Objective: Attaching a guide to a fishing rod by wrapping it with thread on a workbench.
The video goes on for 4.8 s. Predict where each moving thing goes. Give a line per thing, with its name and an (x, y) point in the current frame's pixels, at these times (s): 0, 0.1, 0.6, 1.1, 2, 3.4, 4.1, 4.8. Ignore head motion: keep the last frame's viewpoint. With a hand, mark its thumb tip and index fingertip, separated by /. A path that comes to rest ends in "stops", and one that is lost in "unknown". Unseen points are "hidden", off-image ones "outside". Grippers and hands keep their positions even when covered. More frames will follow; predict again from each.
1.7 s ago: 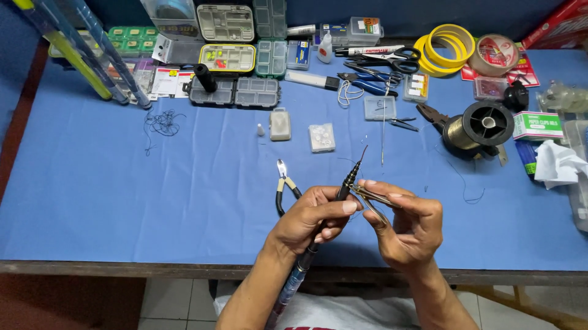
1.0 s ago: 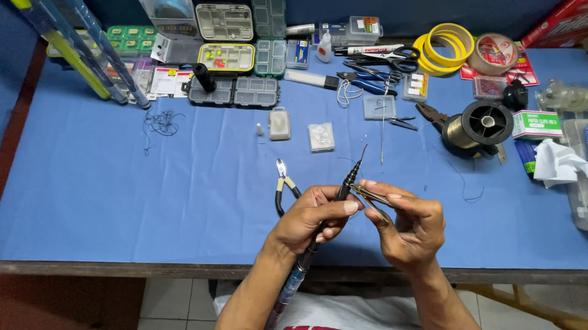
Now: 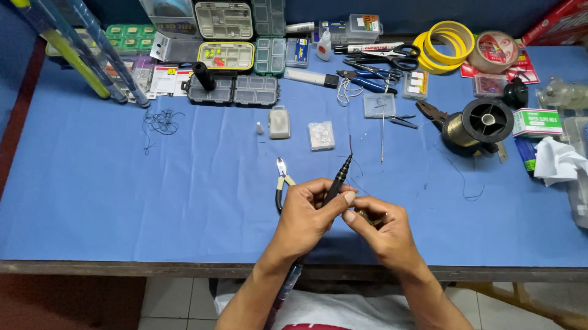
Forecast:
metal nail clipper: (369, 217) (371, 217) (384, 191) (385, 190) (371, 201) (368, 198) (403, 189) (420, 192)
right hand: (347, 214)/(342, 208) (344, 213)/(343, 217) (365, 193)/(382, 176) (380, 198)/(393, 179) (364, 220)/(394, 207) (364, 213)/(390, 204) (393, 185)/(402, 189) (371, 186)/(365, 187)

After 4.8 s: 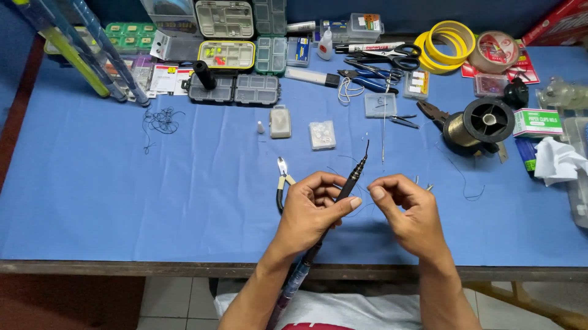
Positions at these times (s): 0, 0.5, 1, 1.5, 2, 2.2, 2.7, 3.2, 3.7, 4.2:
left hand: (357, 201)/(349, 185) (354, 199)/(343, 182) (350, 194)/(343, 168) (350, 194)/(353, 166) (352, 193)/(358, 164) (353, 194)/(359, 165) (357, 199)/(353, 165) (363, 203)/(349, 169) (366, 212)/(341, 167) (341, 175)/(334, 168)
right hand: (372, 185)/(366, 187) (367, 194)/(355, 188) (363, 189)/(344, 183) (369, 191)/(347, 181) (368, 192)/(340, 177) (369, 193)/(342, 178) (370, 192)/(349, 178) (365, 189)/(342, 181) (361, 189)/(343, 188) (369, 172)/(354, 178)

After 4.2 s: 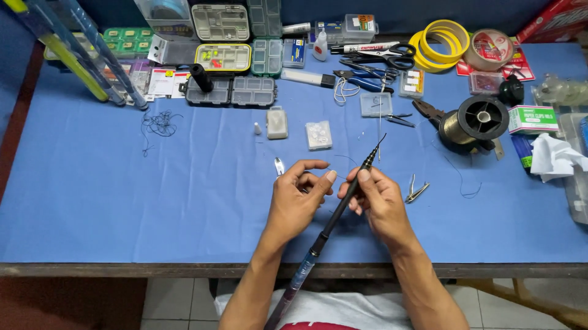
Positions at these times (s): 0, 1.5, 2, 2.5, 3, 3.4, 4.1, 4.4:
telescopic fishing rod: (321, 241) (327, 241) (317, 243) (317, 245) (317, 245) (315, 246) (306, 248) (306, 248)
left hand: (335, 175)/(329, 168) (315, 258)/(324, 263) (311, 253)/(323, 257) (312, 255)/(324, 258) (312, 256)/(323, 259) (309, 255)/(322, 259) (307, 247)/(320, 253) (308, 246)/(322, 251)
right hand: (364, 171)/(349, 178) (390, 150)/(383, 148) (368, 169)/(360, 162) (371, 166)/(357, 162) (372, 156)/(361, 171) (369, 166)/(351, 170) (358, 176)/(348, 175) (357, 177)/(345, 178)

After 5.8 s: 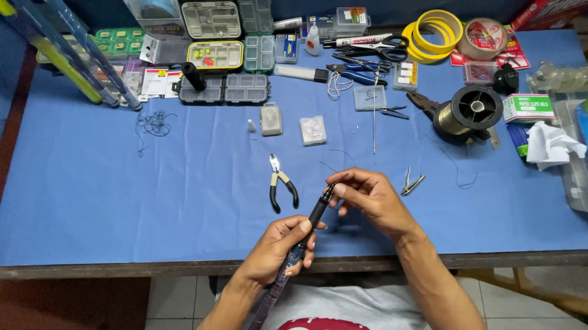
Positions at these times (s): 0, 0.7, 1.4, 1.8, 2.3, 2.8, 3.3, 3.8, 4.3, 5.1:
telescopic fishing rod: (295, 254) (276, 251) (279, 249) (282, 250) (287, 250) (312, 227) (330, 202) (354, 186) (356, 182) (302, 242)
left hand: (311, 224)/(325, 228) (305, 212)/(314, 225) (306, 212)/(318, 219) (305, 215)/(320, 221) (305, 217)/(321, 221) (300, 237)/(314, 218) (293, 247)/(309, 220) (298, 262)/(312, 234) (306, 257)/(316, 219) (316, 225)/(320, 189)
right hand: (335, 189)/(326, 184) (326, 193)/(320, 183) (333, 199)/(333, 173) (331, 201)/(330, 170) (333, 193)/(329, 168) (376, 137)/(375, 118) (421, 65)/(432, 50) (463, 27)/(482, 14) (468, 20)/(486, 8) (346, 162)/(339, 154)

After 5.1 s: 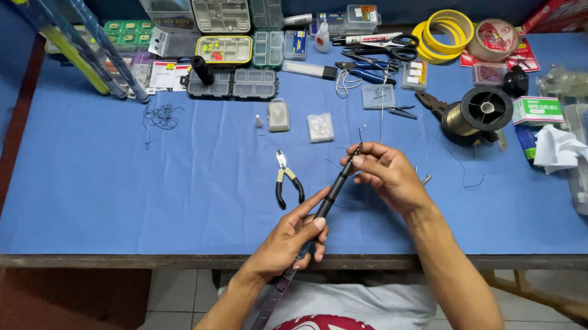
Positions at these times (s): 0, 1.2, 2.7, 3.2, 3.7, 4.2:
left hand: (324, 222)/(328, 186) (321, 233)/(326, 197) (319, 234)/(324, 196) (320, 237)/(325, 198) (318, 236)/(324, 198) (315, 235)/(323, 198)
right hand: (355, 160)/(348, 152) (352, 161)/(345, 168) (355, 160)/(347, 170) (350, 172)/(343, 177) (349, 173)/(344, 184) (350, 174)/(345, 182)

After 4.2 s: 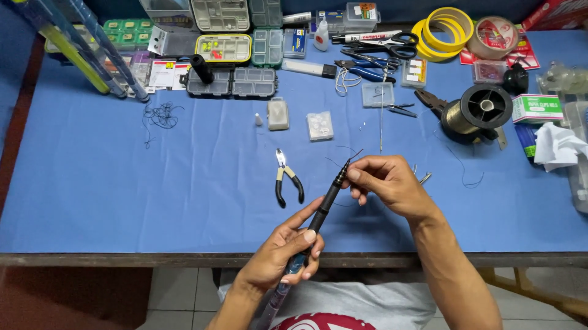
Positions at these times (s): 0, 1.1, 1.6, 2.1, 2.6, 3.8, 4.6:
telescopic fishing rod: (304, 246) (304, 246) (310, 243) (309, 232) (305, 226) (302, 230) (332, 236)
left hand: (314, 234)/(322, 197) (313, 236)/(322, 199) (327, 224)/(331, 188) (330, 195)/(336, 166) (324, 180)/(337, 177) (357, 180)/(358, 191) (351, 203)/(362, 188)
right hand: (349, 173)/(344, 181) (358, 161)/(345, 166) (352, 178)/(337, 177) (348, 151)/(346, 157) (339, 136)/(338, 147) (380, 147)/(373, 153) (367, 149)/(366, 160)

